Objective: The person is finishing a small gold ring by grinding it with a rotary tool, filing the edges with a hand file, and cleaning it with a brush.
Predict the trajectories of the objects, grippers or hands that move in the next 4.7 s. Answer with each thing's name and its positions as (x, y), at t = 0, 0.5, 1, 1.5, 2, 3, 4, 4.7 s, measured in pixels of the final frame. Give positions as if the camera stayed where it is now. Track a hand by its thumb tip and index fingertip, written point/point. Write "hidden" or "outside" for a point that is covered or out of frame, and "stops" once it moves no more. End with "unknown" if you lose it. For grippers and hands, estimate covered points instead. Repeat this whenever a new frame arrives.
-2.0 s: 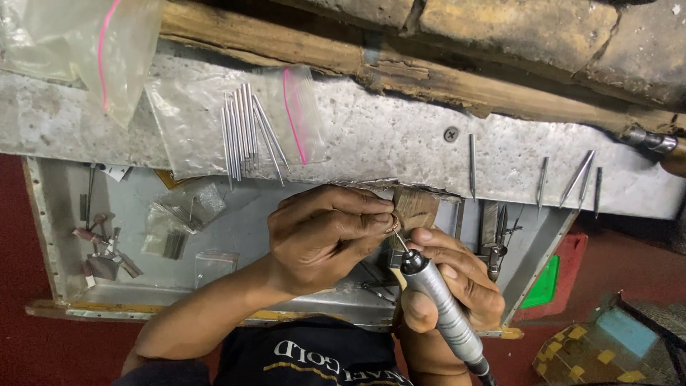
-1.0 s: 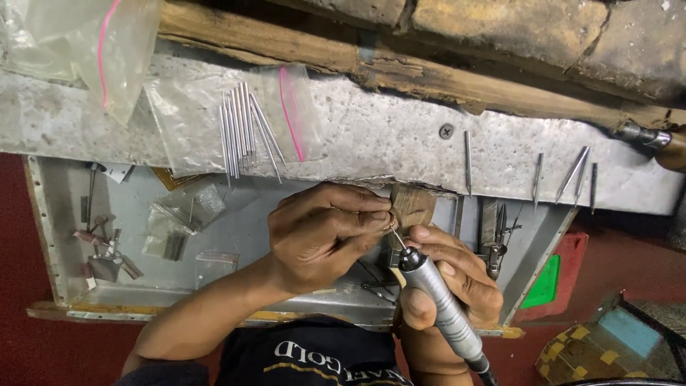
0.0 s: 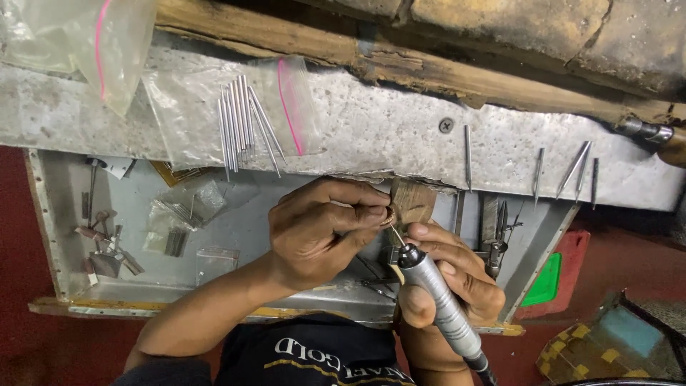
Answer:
right hand: (432, 277)/(427, 255) (418, 300)/(438, 267) (439, 272)/(425, 255) (416, 296)/(444, 267) (439, 268)/(429, 247) (414, 295)/(444, 263) (416, 292)/(431, 257) (445, 269)/(426, 252)

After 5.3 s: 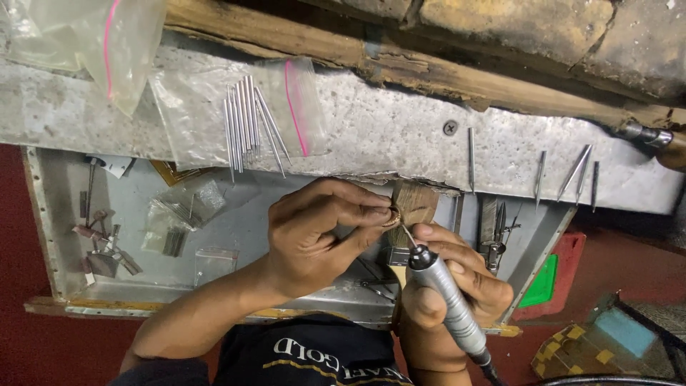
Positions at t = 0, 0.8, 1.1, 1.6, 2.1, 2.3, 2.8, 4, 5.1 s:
small gold ring: (392, 218) (391, 305) (361, 284) (337, 255) (402, 256) (381, 259) (371, 316) (379, 328) (378, 227)
silver rotary tool handpiece: (446, 299) (479, 282) (460, 218) (453, 198) stops
flat paintbrush with orange-tipped handle: (398, 263) (398, 263) (398, 263) (398, 263) (404, 306) (442, 267) stops
pointed metal hand file: hidden hidden hidden hidden hidden hidden hidden (428, 290) (390, 230)
left hand: (387, 225)/(380, 217) (397, 329)/(398, 303) (370, 294)/(364, 284) (338, 263)/(344, 254) (359, 295)/(399, 245) (371, 310)/(380, 258) (376, 327)/(369, 290) (379, 345)/(358, 316) (376, 233)/(373, 235)
right hand: (431, 304)/(448, 271) (474, 277)/(468, 270) (453, 216)/(443, 211) (435, 270)/(422, 256) (411, 330)/(405, 319) (449, 280)/(444, 267) (363, 281)/(366, 273) (433, 304)/(437, 299) (394, 279)/(399, 264)

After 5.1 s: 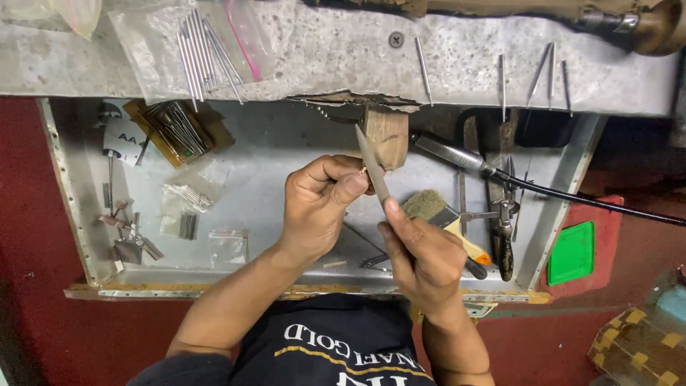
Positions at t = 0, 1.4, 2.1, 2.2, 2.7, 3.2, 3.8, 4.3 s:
small gold ring: (364, 174) (374, 173) stops
pointed metal hand file: (376, 175) (395, 196) (403, 193) (398, 184) (395, 183) (400, 197) stops
left hand: (362, 179)/(361, 182) (369, 174)/(369, 179) (377, 175)/(377, 180) (377, 174)/(376, 179) stops
right hand: (387, 225)/(386, 205) (406, 240)/(405, 222) (421, 236)/(418, 217) (416, 230)/(410, 211) (421, 232)/(409, 214) (413, 239)/(411, 221) (409, 238)/(408, 218) (418, 236)/(411, 217)

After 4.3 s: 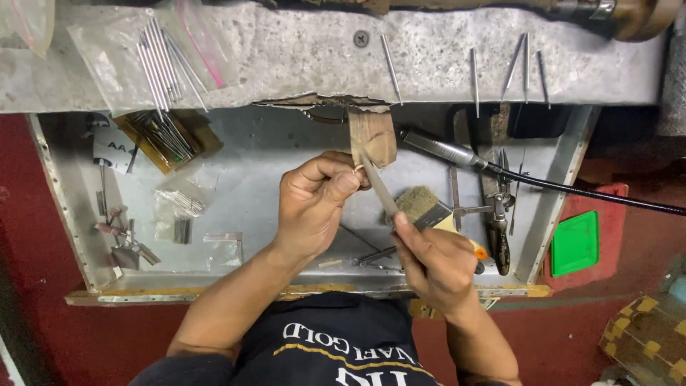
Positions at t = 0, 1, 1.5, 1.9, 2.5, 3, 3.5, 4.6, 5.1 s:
pointed metal hand file: (384, 193) (385, 188) (385, 200) (383, 193) (368, 170) (378, 183) (384, 193) (380, 191) (372, 178)
right hand: (403, 234)/(394, 216) (395, 233)/(400, 217) (394, 240)/(394, 220) (395, 238)/(395, 217) (392, 222)/(382, 204) (395, 232)/(393, 215) (393, 235)/(390, 221) (390, 238)/(389, 217) (394, 227)/(388, 208)

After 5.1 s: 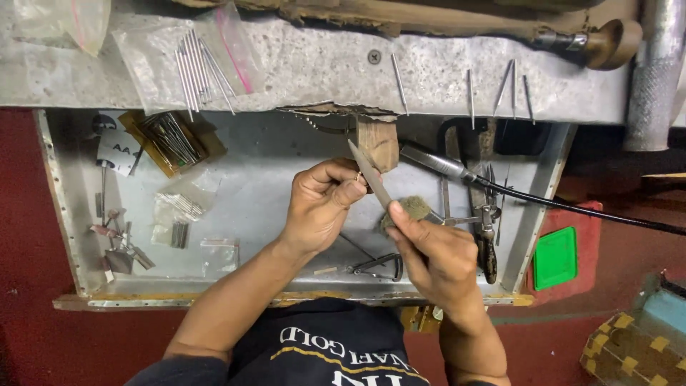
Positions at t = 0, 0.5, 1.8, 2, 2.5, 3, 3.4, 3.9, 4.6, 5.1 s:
small gold ring: (360, 179) (363, 180) (361, 177) (360, 177) (384, 247) (386, 263) (391, 256) (382, 240) (368, 181) (367, 183)
pointed metal hand file: (374, 181) (386, 201) (380, 191) (376, 185) (420, 203) (451, 222) (457, 216) (408, 197) (379, 209) (379, 214)
left hand: (367, 184)/(365, 184) (363, 185)/(361, 185) (360, 184)/(359, 183) (359, 184)/(359, 182) (378, 238)/(390, 236) (382, 262)/(391, 253) (384, 260)/(387, 248) (382, 247)/(388, 234) (359, 191)/(363, 184) (359, 191)/(362, 186)
right hand: (393, 228)/(390, 209) (396, 239)/(395, 224) (393, 231)/(393, 213) (393, 228)/(391, 213) (384, 261)/(415, 221) (387, 264)/(404, 247) (400, 257)/(407, 246) (381, 238)/(389, 226) (392, 252)/(397, 240) (391, 255)/(398, 242)

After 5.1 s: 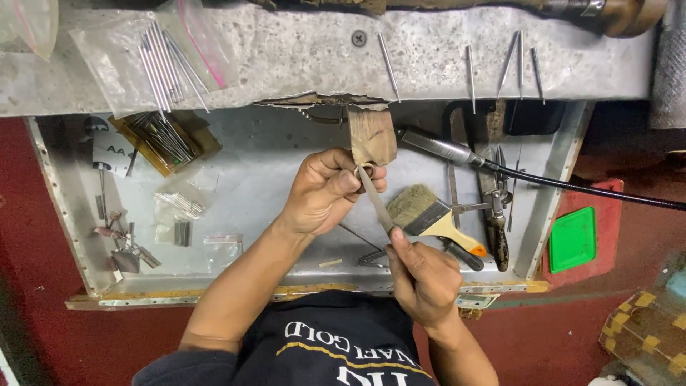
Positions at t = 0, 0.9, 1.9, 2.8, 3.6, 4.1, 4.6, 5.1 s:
small gold ring: (363, 172) (368, 168) (366, 166) (364, 165) (368, 166) (361, 182) (391, 256) hidden
pointed metal hand file: (377, 203) (369, 182) (372, 196) (368, 190) (375, 194) (396, 188) (457, 175) (616, 199)
left hand: (355, 180)/(358, 174) (359, 173)/(367, 170) (355, 169)/(363, 170) (353, 168)/(363, 168) (357, 168)/(365, 167) (360, 192)/(354, 187) (395, 278)/(391, 272) (396, 238)/(393, 233)
right hand: (392, 246)/(398, 232) (395, 236)/(390, 220) (401, 247)/(393, 233) (391, 243)/(384, 230) (389, 248)/(387, 229) (410, 233)/(408, 218) (395, 239)/(402, 226) (522, 238)/(523, 228)

